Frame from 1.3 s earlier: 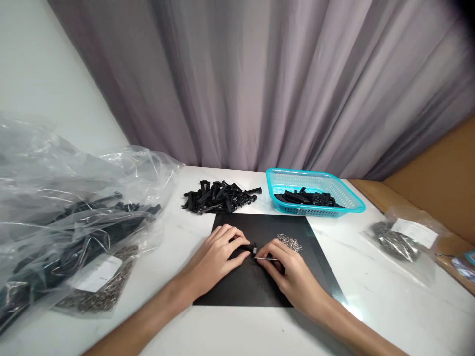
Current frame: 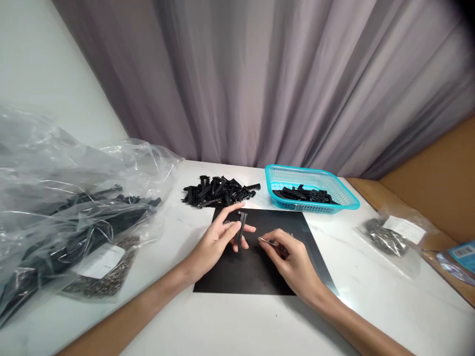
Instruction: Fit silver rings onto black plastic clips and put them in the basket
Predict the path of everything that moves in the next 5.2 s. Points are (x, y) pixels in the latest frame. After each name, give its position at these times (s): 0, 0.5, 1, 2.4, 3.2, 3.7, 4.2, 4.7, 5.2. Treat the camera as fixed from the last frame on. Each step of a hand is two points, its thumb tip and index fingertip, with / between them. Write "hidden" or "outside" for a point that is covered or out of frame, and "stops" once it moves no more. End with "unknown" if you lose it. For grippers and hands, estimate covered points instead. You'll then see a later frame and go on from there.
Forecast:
black plastic clip: (241, 228) (246, 233) (260, 238) (263, 242) (266, 246) (268, 249) (270, 256) (269, 247) (268, 242)
thin metal tool: (269, 242) (267, 243) hidden (286, 245) (284, 256) (286, 261) (286, 265) (290, 253) (305, 240)
left hand: (243, 221)/(244, 205) (254, 250)/(252, 220) (276, 266)/(271, 223) (281, 263)/(274, 226) (273, 267)/(276, 228) (269, 263)/(279, 229) (275, 267)/(284, 237) (272, 268)/(276, 228) (284, 267)/(274, 231)
right hand: (262, 242)/(260, 246) (264, 241)/(262, 244) (273, 235)/(272, 240) (280, 244)/(277, 246) (276, 260)/(273, 263) (278, 268)/(277, 271) (273, 273)/(277, 274) (275, 267)/(283, 266) (304, 230)/(289, 247)

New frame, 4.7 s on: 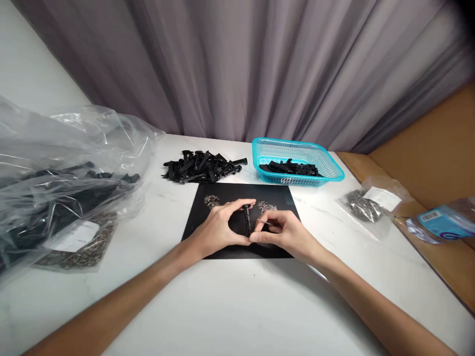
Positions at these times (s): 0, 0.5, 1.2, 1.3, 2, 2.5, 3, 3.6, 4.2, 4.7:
thin metal tool: (265, 225) (279, 212) (264, 219) (264, 220) (263, 223) (266, 221) (284, 207) (288, 203) (275, 211) (269, 212)
left hand: (249, 239)/(255, 203) (259, 238)/(252, 206) (256, 233)/(252, 206) (256, 234)/(252, 207) (252, 235)/(251, 208) (253, 237)/(251, 208) (258, 234)/(251, 208) (258, 233)/(251, 207) (259, 246)/(258, 209) (259, 239)/(258, 207)
right hand: (249, 238)/(258, 237) (278, 203)/(264, 220) (257, 221)/(255, 226) (256, 222)/(253, 228) (255, 226)/(250, 233) (257, 220)/(252, 231) (277, 211)/(271, 207) (283, 204)/(279, 207) (267, 213)/(259, 210) (263, 215)/(261, 216)

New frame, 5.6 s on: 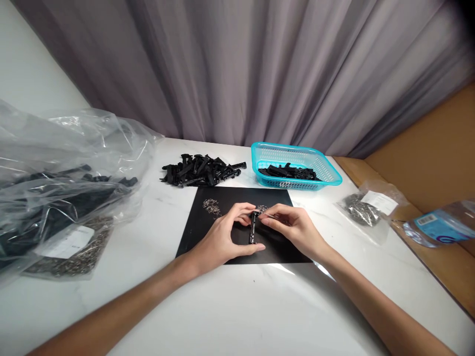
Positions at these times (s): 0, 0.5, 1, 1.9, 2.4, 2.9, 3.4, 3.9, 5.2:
thin metal tool: (271, 218) (288, 220) (292, 223) (279, 222) (277, 224) (273, 223) (270, 227) (274, 231) (273, 235)

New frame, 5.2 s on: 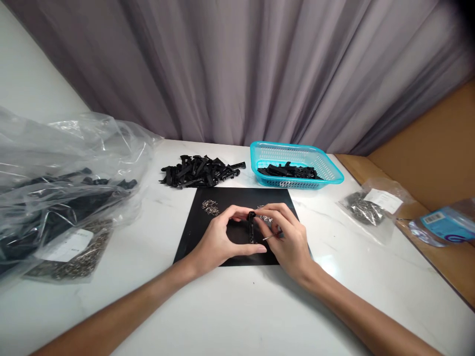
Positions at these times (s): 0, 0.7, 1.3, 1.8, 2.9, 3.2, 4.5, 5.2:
black plastic clip: (252, 227) (252, 227) (252, 227) (249, 220) (244, 216) (244, 218) (250, 226) (249, 227)
thin metal tool: (272, 235) (282, 212) (271, 210) (274, 208) (265, 219) (266, 222) (259, 223) (259, 233)
left hand: (264, 251)/(254, 215) (264, 247)/(256, 217) (266, 248)/(257, 218) (261, 234)/(254, 208) (251, 226)/(251, 231) (254, 227)/(253, 228) (268, 246)/(255, 216) (267, 248)/(256, 217)
right hand: (261, 218)/(256, 214) (278, 197)/(271, 217) (262, 210)/(263, 215) (266, 205)/(266, 213) (257, 219)/(257, 223) (257, 221)/(256, 226) (254, 215)/(253, 219) (259, 220)/(249, 218)

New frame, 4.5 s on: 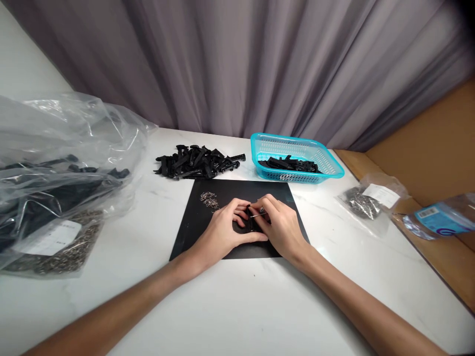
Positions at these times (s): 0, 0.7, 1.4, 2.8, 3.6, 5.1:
black plastic clip: (249, 219) (249, 220) (251, 220) (251, 221) (237, 208) (272, 165)
thin metal tool: (259, 216) (259, 226) (266, 215) (267, 206) (249, 212) (220, 222)
left hand: (268, 239)/(254, 209) (267, 241)/(255, 210) (267, 244)/(254, 211) (266, 247)/(258, 210) (244, 226)/(245, 194) (214, 176)/(219, 178)
right hand: (254, 208)/(253, 212) (259, 213)/(248, 211) (259, 212)/(250, 206) (261, 200)/(256, 210) (242, 214)/(243, 219) (211, 199)/(202, 197)

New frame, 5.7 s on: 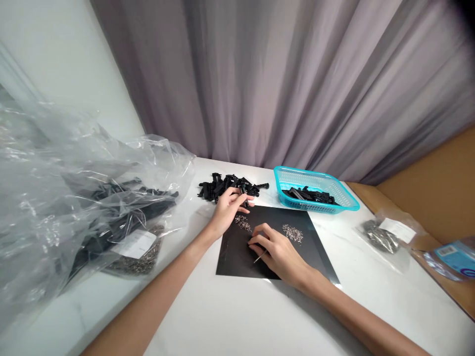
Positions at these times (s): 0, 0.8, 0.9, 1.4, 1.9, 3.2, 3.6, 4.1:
thin metal tool: (259, 257) (283, 252) (289, 252) (286, 267) (290, 261) (288, 247) (289, 242) (289, 240)
black plastic clip: (243, 200) (261, 211) (262, 212) (265, 214) (264, 217) (271, 224) stops
left hand: (250, 193)/(245, 195) (274, 226)/(264, 199) (274, 227)/(266, 201) (267, 225)/(268, 200) (267, 227)/(268, 207) (272, 235)/(279, 211) (273, 236)/(282, 212) (274, 236)/(282, 213)
right hand: (254, 244)/(249, 244) (275, 238)/(271, 241) (280, 237)/(274, 237) (277, 254)/(266, 246) (280, 255)/(265, 243) (290, 236)/(276, 235) (282, 236)/(281, 239) (277, 238)/(277, 241)

